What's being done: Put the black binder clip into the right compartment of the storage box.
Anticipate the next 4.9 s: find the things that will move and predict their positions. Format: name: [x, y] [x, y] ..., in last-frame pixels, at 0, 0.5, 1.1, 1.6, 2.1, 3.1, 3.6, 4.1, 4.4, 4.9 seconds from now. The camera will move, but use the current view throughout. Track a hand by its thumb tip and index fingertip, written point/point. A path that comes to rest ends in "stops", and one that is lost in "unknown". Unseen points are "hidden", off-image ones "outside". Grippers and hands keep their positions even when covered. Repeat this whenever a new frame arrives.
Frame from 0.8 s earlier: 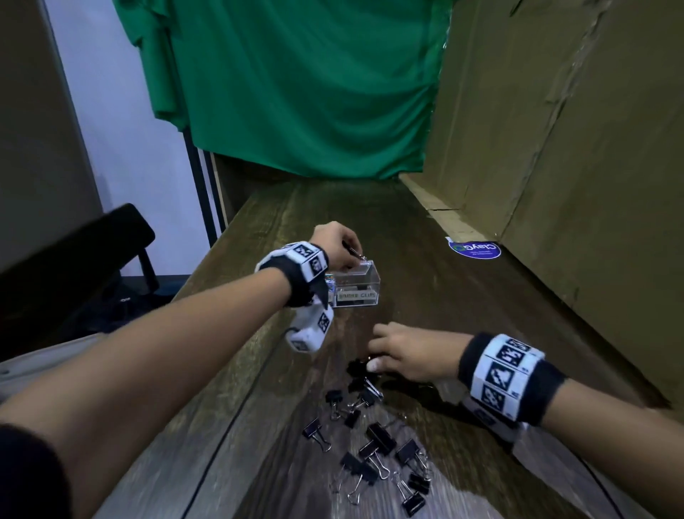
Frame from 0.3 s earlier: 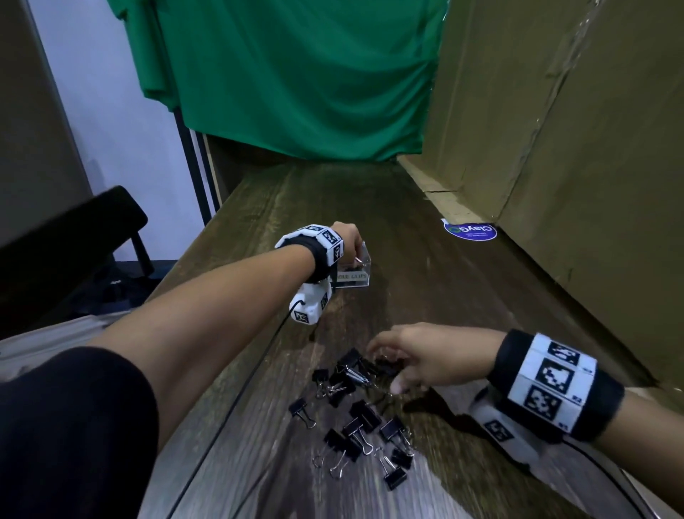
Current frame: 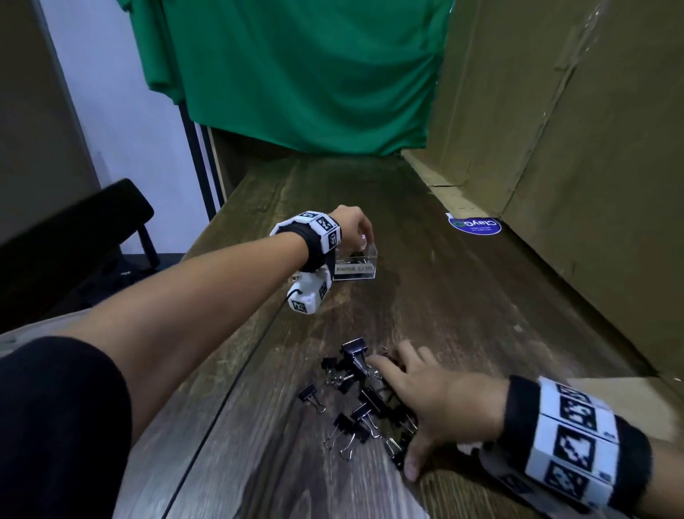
bunch of black binder clips: [366, 396] [357, 367] [375, 341] [346, 242] [349, 254] [353, 253] stops
handful of black binder clips: hidden hidden [314, 364] [334, 369] [328, 346] [357, 251] stops
small bunch of black binder clips: hidden hidden hidden [397, 351] [397, 351] [371, 369] [352, 377] [393, 362] [401, 378] [396, 362]
black binder clip: hidden [354, 436] [354, 436] [354, 436] [354, 436] [354, 436] [354, 436] [344, 453] [349, 351] [355, 236]
left hand: [358, 246]/[372, 246] [345, 422]/[355, 335] [311, 365]/[320, 354] [336, 398]/[345, 361] [338, 365]/[345, 363] [358, 247]/[366, 250] [344, 236]/[358, 235] [372, 449]/[376, 412] [358, 435]/[361, 420] [357, 225]/[355, 226]
right hand: [407, 481]/[360, 363] [372, 405]/[365, 335] [379, 341]/[369, 339] [360, 232]/[352, 234] [366, 242]/[354, 235] [394, 363]/[354, 360] [363, 386]/[341, 383] [394, 388]/[373, 365] [405, 402]/[381, 381] [410, 367]/[394, 375]

